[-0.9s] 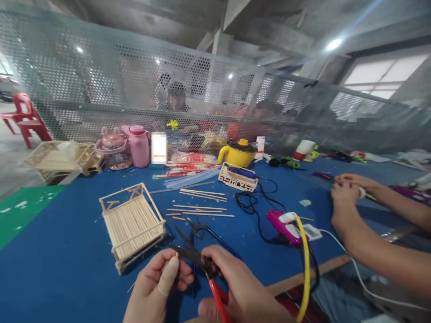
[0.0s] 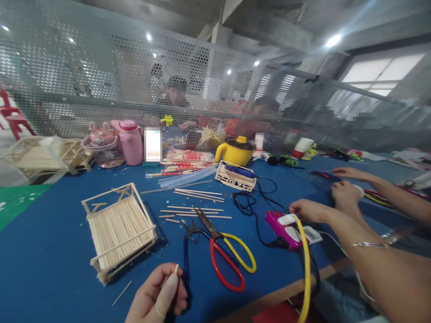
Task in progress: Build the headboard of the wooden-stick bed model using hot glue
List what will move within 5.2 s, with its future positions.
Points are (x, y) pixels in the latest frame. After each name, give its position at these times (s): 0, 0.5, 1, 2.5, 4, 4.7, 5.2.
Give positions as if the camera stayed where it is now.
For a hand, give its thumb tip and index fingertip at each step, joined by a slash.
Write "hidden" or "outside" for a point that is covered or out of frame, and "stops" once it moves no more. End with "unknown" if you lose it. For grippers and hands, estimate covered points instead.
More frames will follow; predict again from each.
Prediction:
blue-handled cutting pliers: (193, 237) (193, 237) (193, 237) (193, 237) (196, 252) (201, 269) (194, 275)
red and yellow scissors: (221, 245) (222, 240) (233, 237) (214, 288) (239, 228) stops
short wooden stick: (165, 269) (163, 269) (160, 273) hidden (181, 304) (166, 267) (164, 281)
right hand: (303, 184)/(297, 190) (195, 220)/(190, 212) (226, 249)/(221, 228) (206, 300)/(202, 306) (202, 295)/(194, 258) (219, 304)/(196, 249) (220, 300)/(189, 256)

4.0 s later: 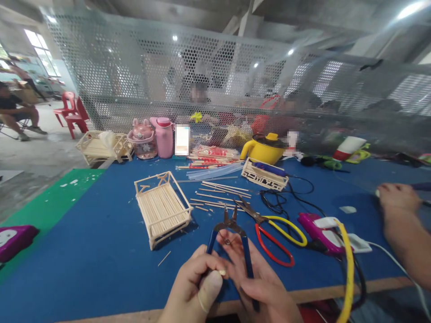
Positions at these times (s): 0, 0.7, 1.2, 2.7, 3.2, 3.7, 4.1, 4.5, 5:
blue-handled cutting pliers: (230, 235) (232, 253) (227, 256) (224, 232) (228, 240) (220, 256) (218, 256) (219, 251) (239, 220)
short wooden stick: (222, 272) (207, 240) (207, 251) (201, 249) (201, 245) (199, 241) (199, 242) (203, 240) (228, 235)
left hand: (225, 270)/(229, 279) (207, 244)/(213, 243) (208, 251)/(213, 258) (205, 249)/(205, 243) (210, 244)/(204, 248) (196, 238)/(193, 248) (197, 241)/(195, 247) (199, 240)/(195, 243) (234, 239)/(222, 225)
right hand: (239, 270)/(228, 241) (250, 285)/(227, 235) (252, 282)/(222, 238) (238, 244)/(227, 221) (241, 260)/(225, 229) (233, 276)/(217, 234) (229, 285)/(214, 235) (226, 280)/(213, 234) (229, 237)/(225, 208)

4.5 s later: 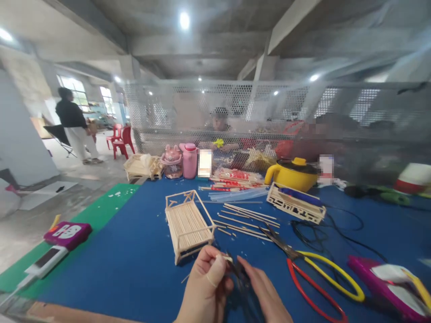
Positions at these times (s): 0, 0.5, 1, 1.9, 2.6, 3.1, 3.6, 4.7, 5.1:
blue-handled cutting pliers: (242, 281) (264, 248) (269, 246) (280, 241) (274, 246) (268, 250) (254, 266) stops
short wooden stick: (226, 258) (251, 256) (248, 237) (245, 251) (248, 254) (250, 258) (239, 241) (243, 253) (243, 252)
left hand: (224, 255)/(219, 263) (257, 259)/(245, 246) (250, 230)/(248, 228) (252, 257)/(255, 250) (252, 255)/(257, 261) (250, 259)/(250, 274) (237, 244)/(244, 254) (245, 258)/(253, 271) (244, 255)/(251, 269)
right hand: (252, 321)/(235, 259) (253, 262)/(247, 232) unknown

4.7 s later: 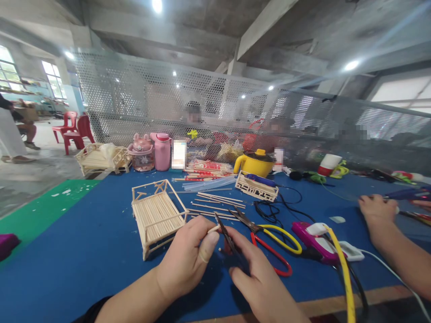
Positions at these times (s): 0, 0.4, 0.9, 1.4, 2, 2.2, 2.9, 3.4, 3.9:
blue-handled cutting pliers: (228, 240) (226, 240) (227, 244) (227, 242) (224, 239) (222, 242) (218, 231) (206, 217) (206, 217)
short wooden stick: (214, 229) (215, 228) (216, 229) (216, 226) hidden hidden hidden (212, 307) (175, 259)
left hand: (216, 233)/(223, 243) (215, 231)/(222, 243) (216, 232)/(217, 250) (216, 226)/(216, 250) (228, 240)/(218, 248) (217, 229)/(210, 253) (232, 270)/(216, 298) (216, 309)/outside (170, 258)/(152, 311)
right hand: (237, 266)/(218, 226) (236, 271)/(216, 225) (230, 262)/(211, 232) (231, 263)/(213, 247) (232, 258)/(218, 243) (232, 257)/(217, 242) (227, 243)/(223, 221) (212, 226)/(214, 202) (173, 262)/(170, 266)

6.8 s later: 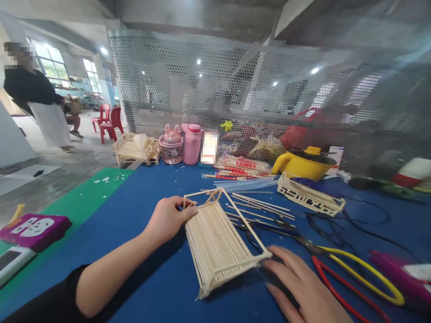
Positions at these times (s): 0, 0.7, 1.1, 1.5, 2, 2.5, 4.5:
short wooden stick: (191, 203) (209, 210) (213, 210) (215, 210) (214, 211) (214, 210) (216, 213)
wooden-stick bed model: (217, 242) (233, 263) (235, 263) (238, 261) (238, 262) (238, 262) (237, 254)
left hand: (198, 207)/(195, 210) (214, 215)/(211, 216) (218, 215)/(215, 215) (221, 215)/(217, 218) (222, 216)/(217, 222) (223, 215)/(217, 221) (226, 222)/(219, 225)
right hand: (269, 287)/(258, 270) (244, 223)/(240, 228) (241, 225)/(232, 225) (228, 211)/(210, 193) (220, 211)/(208, 199) (220, 209)/(214, 208) unknown

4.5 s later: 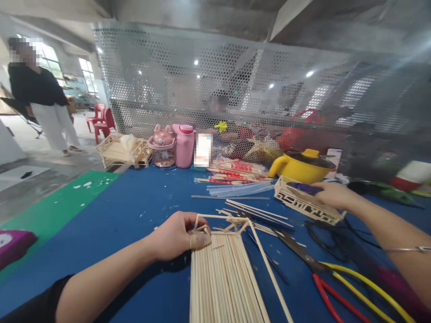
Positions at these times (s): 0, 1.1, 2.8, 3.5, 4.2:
red and yellow scissors: (330, 280) (330, 280) (330, 280) (343, 281) hidden
short wooden stick: (203, 229) (200, 238) (201, 238) hidden hidden
wooden-stick bed model: (226, 280) (228, 299) (232, 275) stops
blue hot glue gun: hidden hidden (282, 207) (206, 160) (191, 168)
left hand: (215, 239)/(206, 241) (203, 249)/(205, 236) (194, 225)/(187, 220) (215, 171)/(216, 182) (202, 184)/(197, 185)

